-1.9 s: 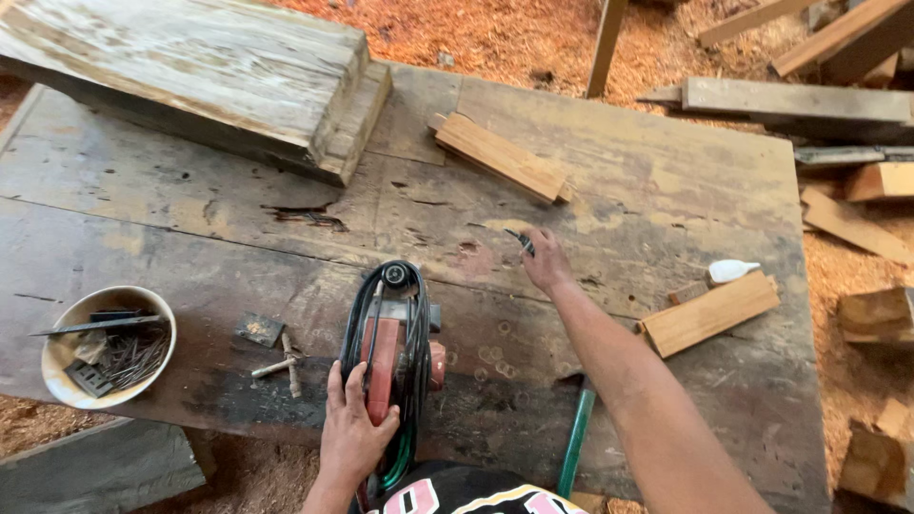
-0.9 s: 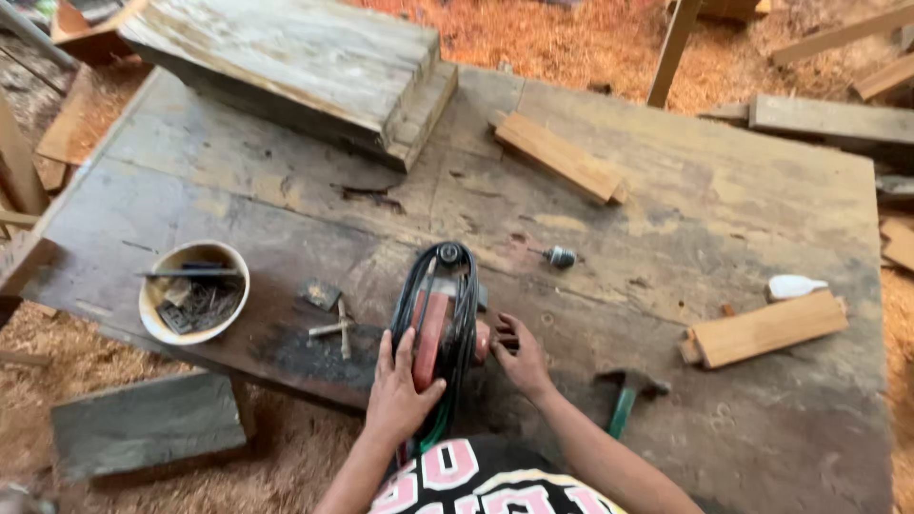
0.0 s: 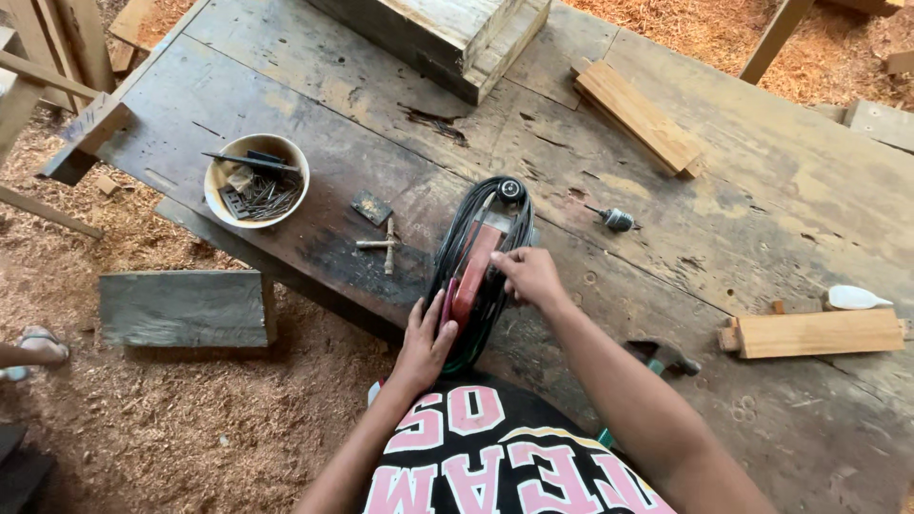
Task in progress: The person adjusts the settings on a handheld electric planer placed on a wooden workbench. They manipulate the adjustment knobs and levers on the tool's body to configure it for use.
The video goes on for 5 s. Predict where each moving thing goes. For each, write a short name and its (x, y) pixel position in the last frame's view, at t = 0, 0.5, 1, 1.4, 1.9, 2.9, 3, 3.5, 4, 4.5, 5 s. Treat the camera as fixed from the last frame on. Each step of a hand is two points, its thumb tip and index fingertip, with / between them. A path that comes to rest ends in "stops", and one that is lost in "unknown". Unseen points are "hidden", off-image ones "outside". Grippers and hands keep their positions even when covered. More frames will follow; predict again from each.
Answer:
black power cord: (500, 278) (498, 282) (493, 273) (452, 291) (458, 294) (457, 297) (460, 289) (471, 167) (462, 233) (229, 443) outside
left hand: (453, 326)/(439, 294) (428, 322)/(418, 299) (440, 334)/(430, 309) (433, 342)/(429, 323) (416, 344)/(421, 312) (449, 336)/(423, 312) (451, 343)/(424, 311) (450, 253)/(447, 242) (496, 281)/(491, 275) (250, 491)/(236, 480) outside
right hand: (497, 259)/(500, 270) (553, 222)/(541, 235) (584, 211)/(559, 211) (434, 366)/(409, 311) (480, 381)/(488, 330) (442, 365)/(447, 340) (445, 370)/(445, 363) (476, 260)/(478, 250) (482, 158)/(471, 172) (446, 318)/(422, 302) (512, 462)/(505, 444)

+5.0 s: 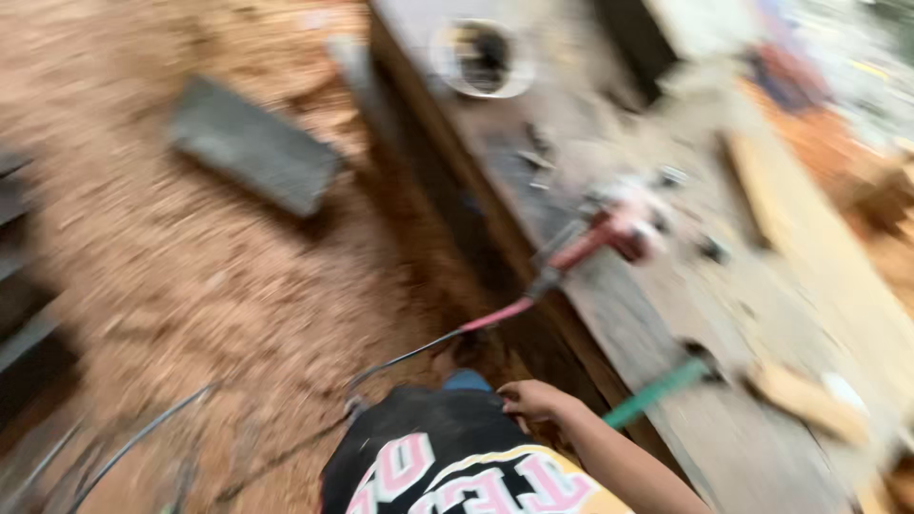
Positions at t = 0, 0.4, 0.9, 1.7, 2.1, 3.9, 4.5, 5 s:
red and silver electric planer: (607, 228) (607, 228) (641, 245) (747, 173) (763, 125) (708, 201) stops
left hand: (278, 404)/(261, 384) (351, 369)/(338, 339) (584, 313)/(586, 266) (758, 165)/(748, 161) (770, 100)/(727, 136) (696, 177)/(683, 184) unknown
right hand: (508, 411)/(502, 395) (541, 419)/(543, 403) (633, 274)/(646, 277) (662, 234)/(702, 189) (709, 189)/(703, 184) (658, 280)/(658, 292) (442, 458)/(433, 461) (487, 504)/(481, 497)

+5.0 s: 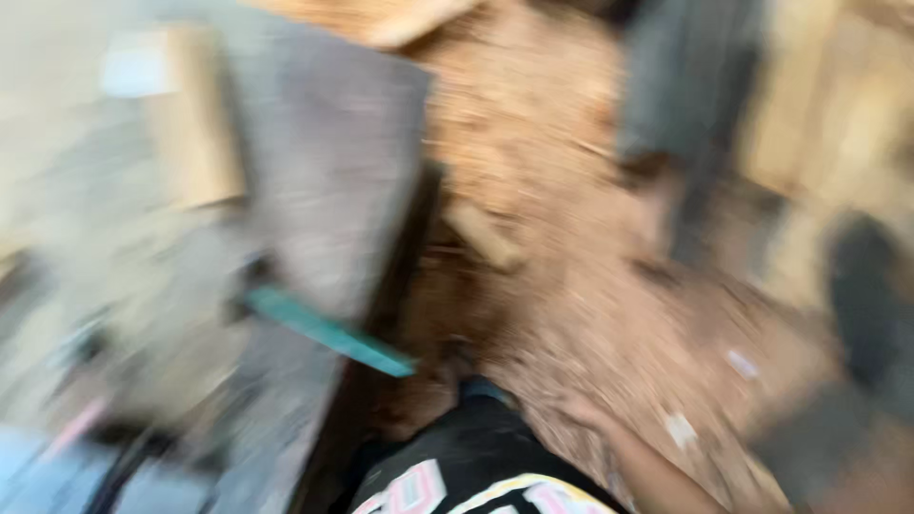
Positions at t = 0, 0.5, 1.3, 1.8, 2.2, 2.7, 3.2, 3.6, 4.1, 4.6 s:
red and silver electric planer: (79, 474) (79, 474) (79, 474) (79, 474) (79, 474) (79, 466) (72, 474) (70, 471) (69, 469) (87, 456)
metal T-shaped socket wrench: hidden hidden outside (241, 440) (285, 421) outside (32, 502) (44, 499) outside (7, 510)
left hand: (171, 422)/(140, 424) outside/(83, 508) outside outside outside outside/(74, 501) outside/(63, 508) outside/(64, 509) outside/(55, 505) outside/(72, 481)
right hand: (535, 400)/(532, 391) (443, 367)/(445, 370) outside (284, 425)/(278, 405) (307, 425)/(317, 397) (104, 492)/(121, 456) (90, 464)/(121, 436) (98, 464)/(118, 436) (76, 469)/(103, 443) (90, 467)/(101, 456)

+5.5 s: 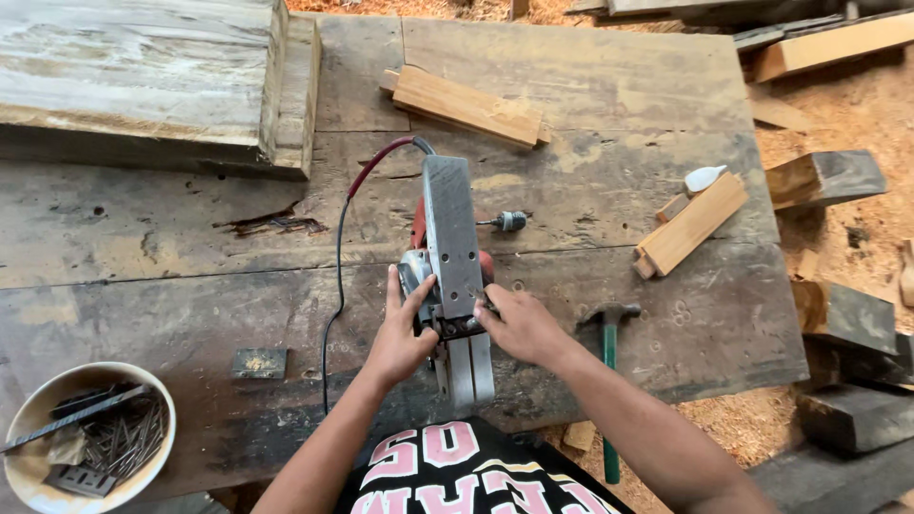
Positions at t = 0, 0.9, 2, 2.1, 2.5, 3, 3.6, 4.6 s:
metal T-shaped socket wrench: (483, 301) (460, 301) (482, 279) (490, 296) (473, 307) (463, 308) (457, 304) (466, 315)
left hand: (430, 335)/(433, 277) (436, 330)/(435, 283) (429, 342)/(439, 280) (430, 341)/(440, 278) (436, 337)/(437, 278) (441, 335)/(440, 281) (435, 342)/(449, 291) (436, 344)/(445, 291)
right hand: (479, 310)/(490, 307) (456, 300)/(481, 303) (491, 318)/(493, 322) (496, 309)/(492, 312) (467, 313)/(479, 309) (458, 310)/(476, 303) (457, 310)/(473, 312) (472, 339)/(472, 322)

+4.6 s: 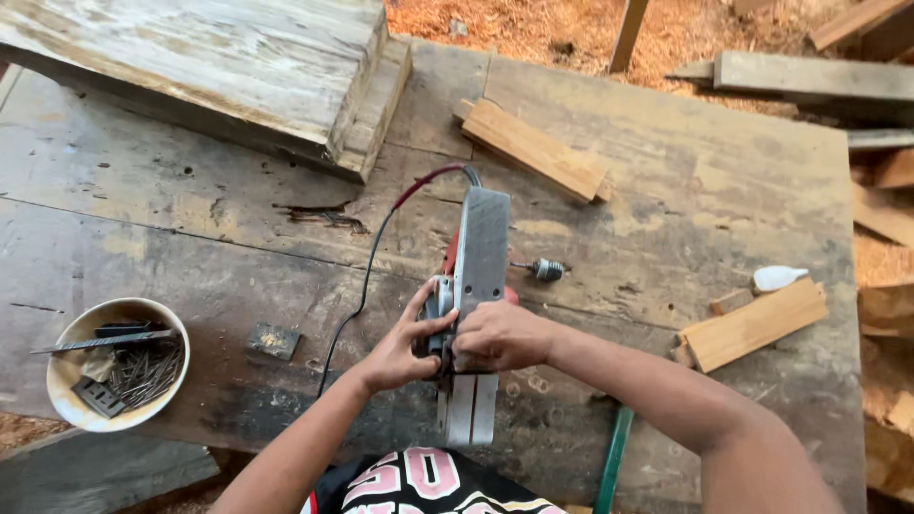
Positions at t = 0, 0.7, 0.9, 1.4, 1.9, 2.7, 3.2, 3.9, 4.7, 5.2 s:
metal T-shaped socket wrench: (464, 343) (448, 335) (456, 332) (485, 332) (486, 330) (477, 337) (523, 330) (539, 333) (555, 370) (553, 363)
left hand: (432, 363)/(455, 315) (434, 361)/(454, 313) (436, 360)/(455, 308) (444, 356)/(460, 307) (454, 352)/(460, 311) stops
right hand: (463, 367)/(468, 351) (446, 353)/(444, 347) (451, 355)/(455, 336) (478, 336)/(487, 336) (480, 339)/(484, 337) (482, 349)/(477, 345) (507, 343)/(512, 345) (522, 346)/(526, 346) (555, 366)/(559, 342) (549, 370)/(557, 359)

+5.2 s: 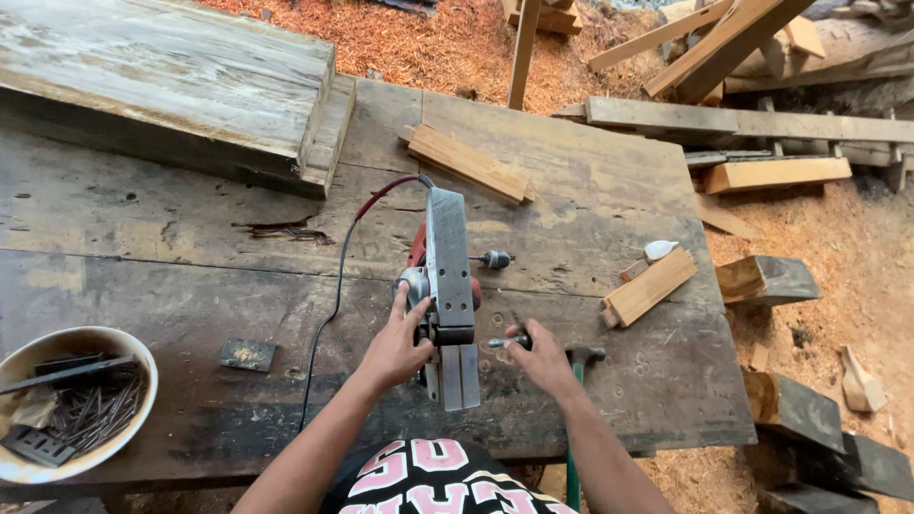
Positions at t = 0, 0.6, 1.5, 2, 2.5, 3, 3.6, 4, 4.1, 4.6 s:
metal T-shaped socket wrench: (511, 340) (483, 309) (473, 313) (466, 310) (467, 308) (475, 307) (461, 315) (454, 318) (455, 322) (452, 314)
left hand: (428, 339)/(429, 300) (425, 336)/(427, 302) (426, 336)/(427, 307) (422, 342)/(430, 281) (416, 345)/(429, 287) (408, 344)/(425, 286) (419, 338)/(419, 298) (418, 338)/(419, 303) (420, 337)/(420, 303) (417, 349)/(432, 289)
right hand: (509, 345)/(513, 337) (479, 312)/(492, 305) (467, 319)/(480, 316) (464, 309)/(481, 316) (464, 313)/(480, 318) (478, 335)/(465, 339) (455, 320)/(468, 319) (451, 329)/(463, 324) (446, 323)/(465, 320) (447, 309)/(465, 321)

